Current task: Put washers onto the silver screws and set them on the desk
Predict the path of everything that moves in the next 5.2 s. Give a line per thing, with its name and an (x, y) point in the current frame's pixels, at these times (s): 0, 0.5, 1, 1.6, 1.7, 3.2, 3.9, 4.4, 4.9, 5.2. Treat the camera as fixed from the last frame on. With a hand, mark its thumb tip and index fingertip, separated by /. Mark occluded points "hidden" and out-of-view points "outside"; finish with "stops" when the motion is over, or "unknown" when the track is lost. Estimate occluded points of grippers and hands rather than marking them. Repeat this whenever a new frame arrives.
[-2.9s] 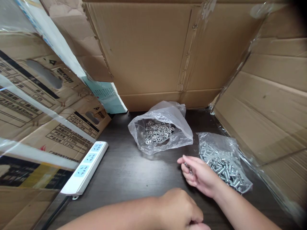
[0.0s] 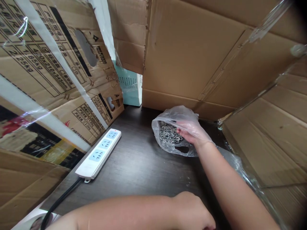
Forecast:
silver screw: hidden hidden (176, 133) (192, 158) (192, 156) (193, 168) (195, 170) (195, 168) (193, 165) (193, 165)
left hand: outside outside (220, 219)/(205, 221) (194, 157)/(193, 170) (195, 157)/(193, 167) (195, 169)/(196, 171) (197, 170)/(199, 173) (198, 168)/(197, 172) (196, 166)/(196, 169) (196, 166)/(195, 166)
right hand: (177, 122)/(177, 123) (169, 133)/(170, 134) (177, 134)/(184, 141) (193, 164)/(186, 165) (193, 164)/(185, 166) (193, 167)/(186, 164) (189, 161)/(184, 158) (187, 160)/(183, 158) (190, 164)/(183, 159) (188, 164)/(183, 161)

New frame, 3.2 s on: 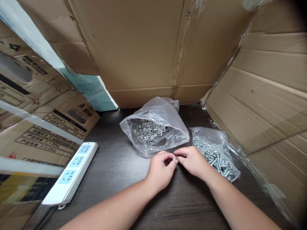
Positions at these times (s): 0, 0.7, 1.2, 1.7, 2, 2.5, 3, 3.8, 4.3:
silver screw: (176, 160) (177, 161) (176, 159) (175, 157) (175, 156) (175, 156) (174, 155) (177, 157) (194, 193)
left hand: (177, 160)/(178, 162) (178, 162)/(182, 163) (178, 160)/(180, 163) (177, 158)/(178, 160) (176, 157)/(178, 157) (176, 157)/(178, 157) (175, 155)/(178, 155) (177, 158)/(179, 159) (191, 196)/(199, 199)
right hand: (177, 158)/(170, 158) (174, 153)/(170, 151) (172, 153)/(170, 151) (175, 156)/(168, 153) (173, 156)/(168, 155) (172, 156)/(168, 155) (178, 155)/(175, 159) (213, 169)/(211, 167) (170, 148)/(168, 149)

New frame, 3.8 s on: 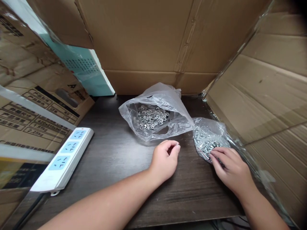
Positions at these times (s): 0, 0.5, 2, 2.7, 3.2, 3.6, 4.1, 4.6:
silver screw: (178, 144) (199, 177) (167, 131) (164, 137) (164, 138) (166, 138) (168, 142) (166, 140)
small metal washer: hidden hidden (156, 120) (169, 134) (165, 137) (167, 137) (167, 142) (165, 140)
left hand: (179, 146)/(181, 147) (196, 180)/(205, 183) (166, 137)/(171, 129) (166, 139)/(163, 139) (167, 141)/(165, 142) (169, 140)/(164, 140) (170, 140)/(167, 144) (166, 142)/(167, 140)
right hand: (212, 156)/(210, 155) (175, 134)/(172, 135) (155, 117)/(155, 123) (172, 133)/(168, 135) (169, 139)/(164, 138) (170, 138)/(166, 137) (168, 145)/(166, 143) (170, 140)/(168, 141)

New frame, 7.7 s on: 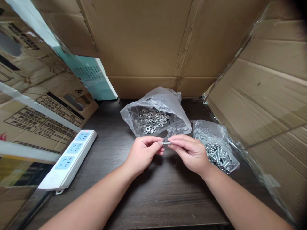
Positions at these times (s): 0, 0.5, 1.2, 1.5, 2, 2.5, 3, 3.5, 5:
right hand: (173, 146)/(168, 144) (174, 147)/(169, 144) (174, 146)/(169, 142) (173, 146)/(168, 142) (172, 149)/(169, 138) (171, 149)/(171, 137) (172, 149)/(171, 148) (173, 147)/(171, 150) (172, 149)/(171, 152)

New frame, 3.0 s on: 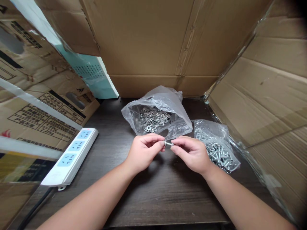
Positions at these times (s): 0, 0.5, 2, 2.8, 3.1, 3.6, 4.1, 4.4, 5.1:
left hand: (167, 143)/(167, 144) (168, 143)/(167, 143) (168, 143)/(167, 143) (170, 149)/(169, 150) stops
right hand: (173, 147)/(171, 147) (173, 146)/(172, 149) (173, 148)/(172, 151) (174, 144)/(178, 156) (173, 151)/(172, 144) (174, 150)/(174, 150) (174, 148)/(174, 154) (173, 154)/(172, 147) (175, 150)/(174, 144)

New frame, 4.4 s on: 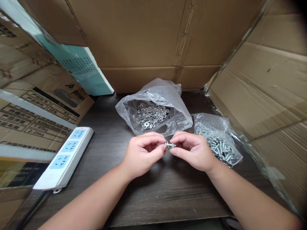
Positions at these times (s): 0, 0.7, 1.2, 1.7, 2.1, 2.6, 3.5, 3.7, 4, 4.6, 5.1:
right hand: (172, 151)/(170, 144) (174, 147)/(173, 141) (172, 150)/(171, 143) (171, 153)/(169, 140) (171, 150)/(169, 141) (172, 149)/(170, 143) (174, 143)/(173, 151) (171, 153)/(170, 143) (173, 146)/(171, 148) (171, 153)/(169, 142) (172, 152)/(169, 144)

